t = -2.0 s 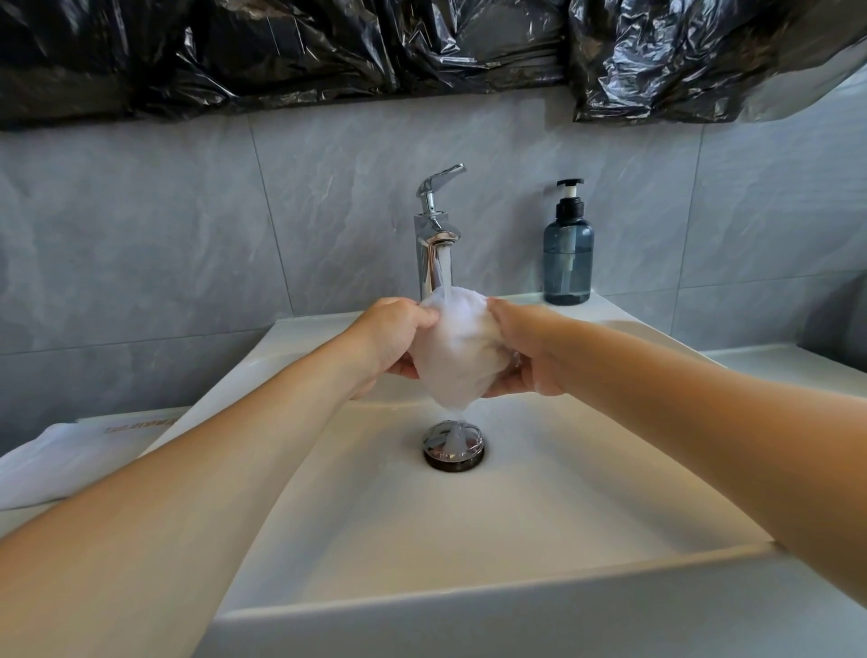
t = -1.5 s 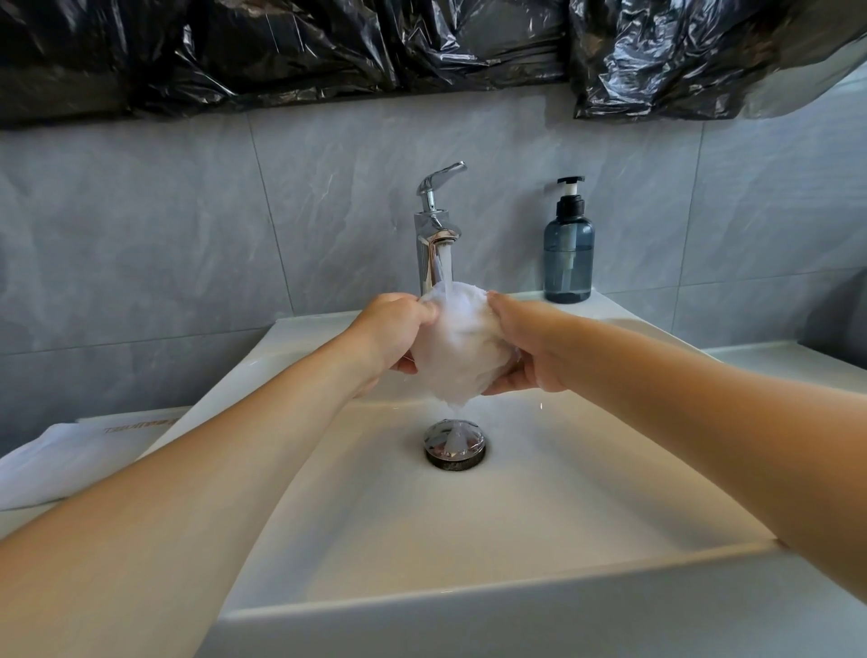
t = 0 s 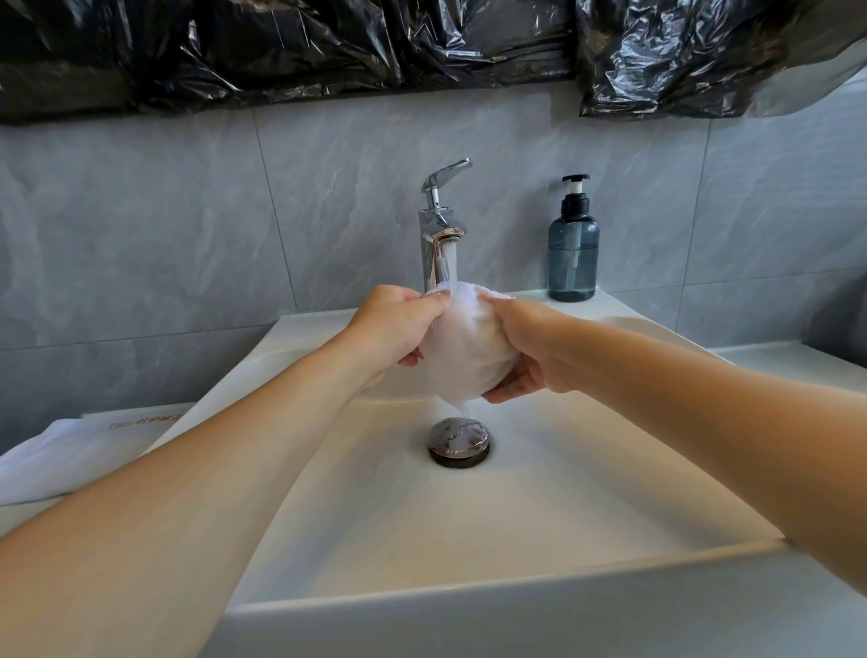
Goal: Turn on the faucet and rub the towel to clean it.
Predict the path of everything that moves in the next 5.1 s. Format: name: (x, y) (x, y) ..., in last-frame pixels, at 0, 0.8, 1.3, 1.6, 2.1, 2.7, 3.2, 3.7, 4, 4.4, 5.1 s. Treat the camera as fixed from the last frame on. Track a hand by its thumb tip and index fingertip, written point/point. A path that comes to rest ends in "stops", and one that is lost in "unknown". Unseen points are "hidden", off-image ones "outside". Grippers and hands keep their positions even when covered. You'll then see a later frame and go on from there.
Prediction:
left hand: (448, 288)/(443, 315) (448, 296)/(437, 321) (450, 298)/(440, 325) (449, 297)/(434, 327) (455, 296)/(434, 329) (452, 315)/(461, 299) (450, 301)/(449, 329) (455, 297)/(459, 335) (452, 310)/(444, 320) (461, 306)/(446, 314) (440, 357)/(458, 337)
right hand: (475, 298)/(463, 345) (480, 303)/(478, 342) (478, 303)/(474, 343) (478, 301)/(474, 344) (476, 301)/(471, 342) (503, 304)/(476, 326) (483, 285)/(463, 331) (490, 295)/(477, 324) (486, 300)/(457, 334) (485, 285)/(455, 321) (493, 307)/(472, 328)

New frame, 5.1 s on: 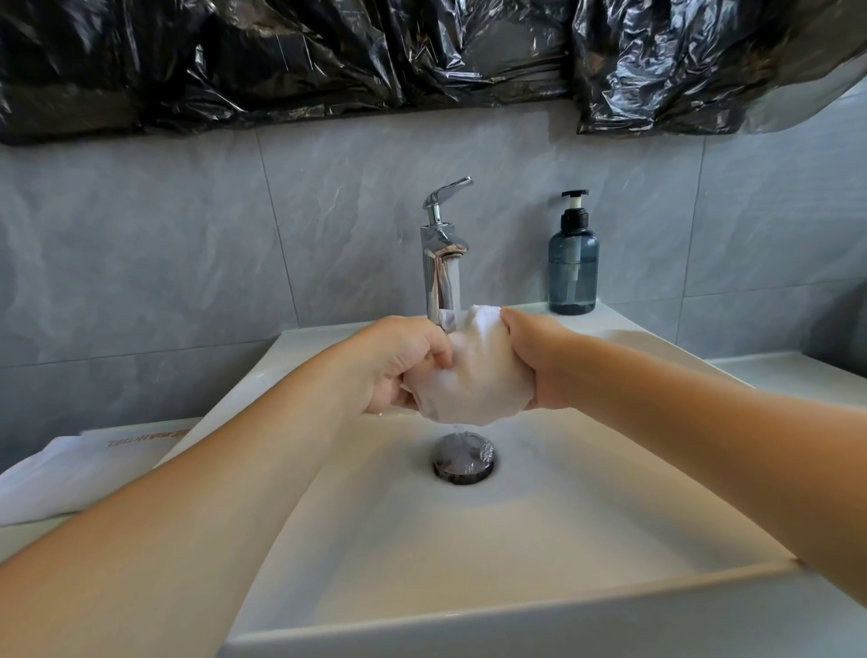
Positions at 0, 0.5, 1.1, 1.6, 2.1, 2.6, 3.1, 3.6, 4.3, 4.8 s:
wet white towel: (473, 368) (485, 357) (482, 360) (483, 357) (473, 356) (468, 359) (481, 351) (490, 384) (472, 374) (474, 358)
left hand: (443, 372)/(461, 352) (466, 343)/(471, 341) (465, 340)/(468, 341) (465, 337)/(468, 341) (452, 336)/(456, 339) (452, 331)/(445, 339) (432, 361)/(452, 342) (447, 376)/(464, 368) (449, 331)/(425, 327) (438, 332)/(443, 359)
right hand: (495, 322)/(475, 343) (504, 305)/(486, 330) (500, 311)/(486, 336) (502, 308)/(483, 333) (478, 305)/(466, 330) (467, 333)/(468, 323) (498, 321)/(494, 323) (502, 348)/(495, 361) (462, 350)/(454, 359) (481, 314)/(473, 327)

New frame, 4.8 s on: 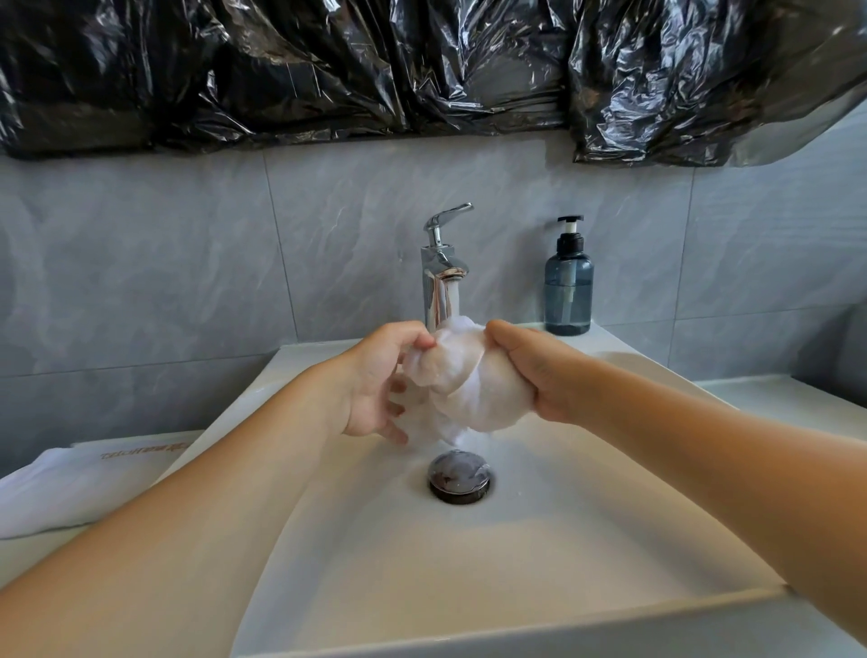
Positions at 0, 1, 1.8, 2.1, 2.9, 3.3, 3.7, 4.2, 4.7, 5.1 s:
wet white towel: (471, 379) (468, 376) (480, 376) (483, 380) (479, 386) (487, 375) (486, 368) (487, 393) (488, 397) (492, 365)
left hand: (437, 352)/(441, 378) (445, 335)/(448, 397) (425, 355)/(452, 346) (460, 343)/(449, 337) (466, 360)/(430, 316) (422, 364)/(442, 329) (442, 372)/(463, 406) (467, 376)/(469, 389) (486, 387)/(489, 378) (499, 396)/(496, 339)
right hand: (478, 334)/(471, 348) (485, 340)/(477, 346) (496, 341)/(493, 348) (499, 345)/(495, 346) (467, 335)/(456, 355) (490, 335)/(482, 342) (494, 327)/(487, 333) (492, 345)/(478, 362) (498, 357)/(496, 359) (510, 320)/(500, 331)

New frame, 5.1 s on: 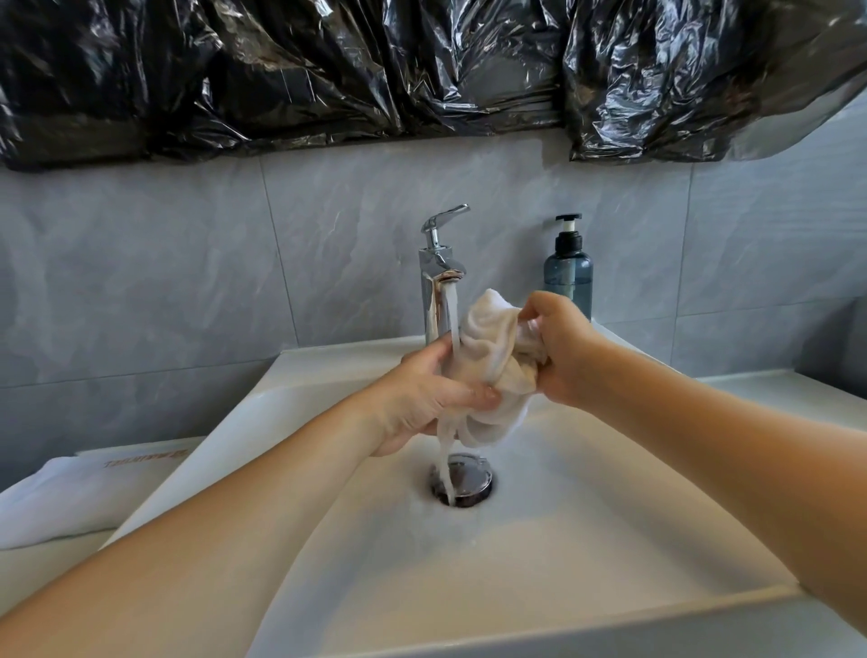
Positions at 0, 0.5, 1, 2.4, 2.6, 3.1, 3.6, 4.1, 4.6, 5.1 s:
wet white towel: (492, 366) (494, 362) (490, 354) (488, 356) (487, 357) (486, 359) (487, 357) (496, 350) (502, 351) (497, 368)
left hand: (500, 397)/(495, 340) (493, 379)/(491, 325) (469, 365)/(473, 357) (452, 382)/(457, 359) (451, 385)/(454, 363) (447, 386)/(452, 363) (449, 383)/(455, 367) (471, 394)/(472, 400) (454, 397)/(453, 379) (461, 413)/(477, 395)
right hand: (510, 321)/(500, 331) (499, 336)/(501, 323) (504, 330)/(503, 319) (500, 345)/(510, 334) (499, 348)/(506, 334) (496, 348)/(503, 334) (494, 342)/(503, 328) (506, 329)/(514, 320) (518, 329)/(523, 321) (510, 337)/(516, 327)

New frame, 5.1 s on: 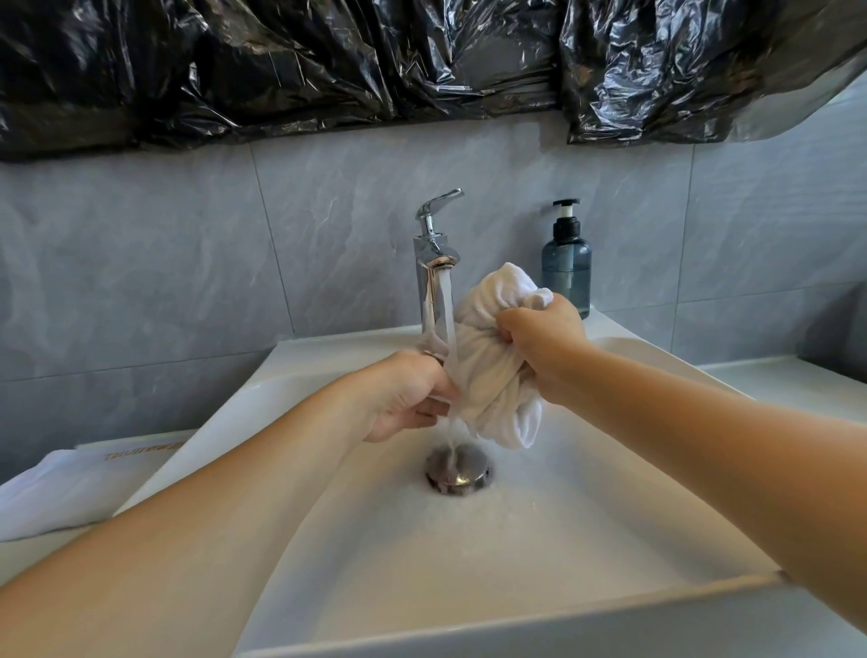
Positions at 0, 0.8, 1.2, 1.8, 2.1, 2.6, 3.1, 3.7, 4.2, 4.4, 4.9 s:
wet white towel: (493, 355) (470, 374) (486, 378) (486, 379) (484, 377) stops
left hand: (457, 402)/(473, 383) (441, 346)/(452, 338) (438, 338)/(441, 331) (446, 340)/(448, 334) (446, 336)/(448, 329) (446, 328)/(446, 322) stops
right hand: (506, 324)/(512, 315) (464, 386)/(454, 340) (487, 378)/(476, 344) (499, 381)/(478, 345) (501, 380)/(481, 348) (498, 373)/(474, 337) (493, 375)/(472, 334) (495, 379)/(472, 341) (495, 378)/(471, 343) (497, 376)/(474, 345) (496, 371)/(473, 338)

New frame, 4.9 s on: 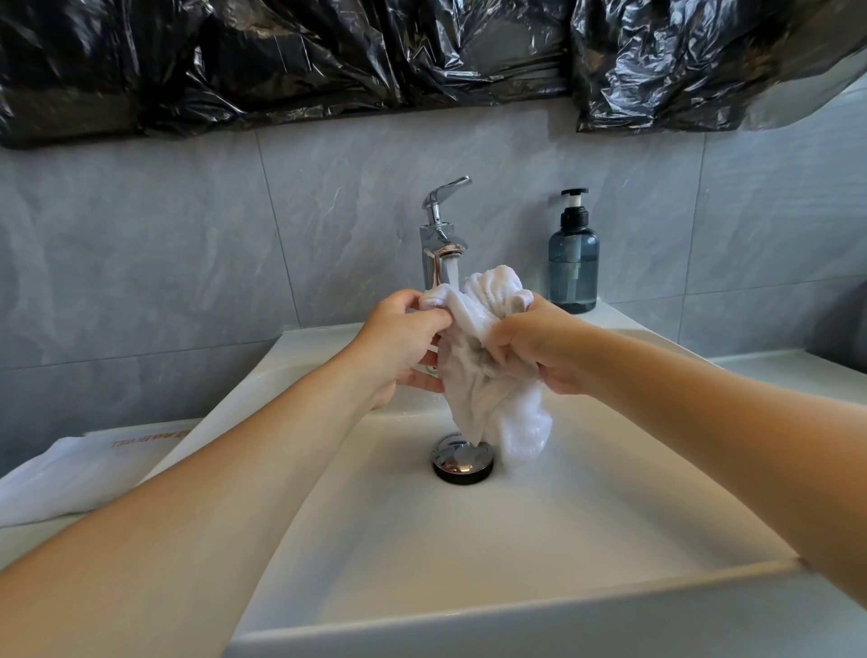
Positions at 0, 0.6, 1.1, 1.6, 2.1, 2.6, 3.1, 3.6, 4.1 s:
left hand: (452, 317)/(452, 312) (451, 318)/(454, 313) (453, 318)/(456, 313) (452, 319)/(456, 314) (452, 320)/(455, 315) (452, 319)/(456, 314) (450, 318)/(448, 322) (461, 310)/(446, 319) (448, 340)/(450, 322)
right hand: (502, 361)/(480, 328) (505, 363)/(478, 330) (500, 362)/(478, 325) (503, 361)/(482, 328) (501, 364)/(480, 325) (506, 363)/(482, 328) (496, 351)/(475, 332) (461, 333)/(444, 331) (502, 311)/(504, 307)

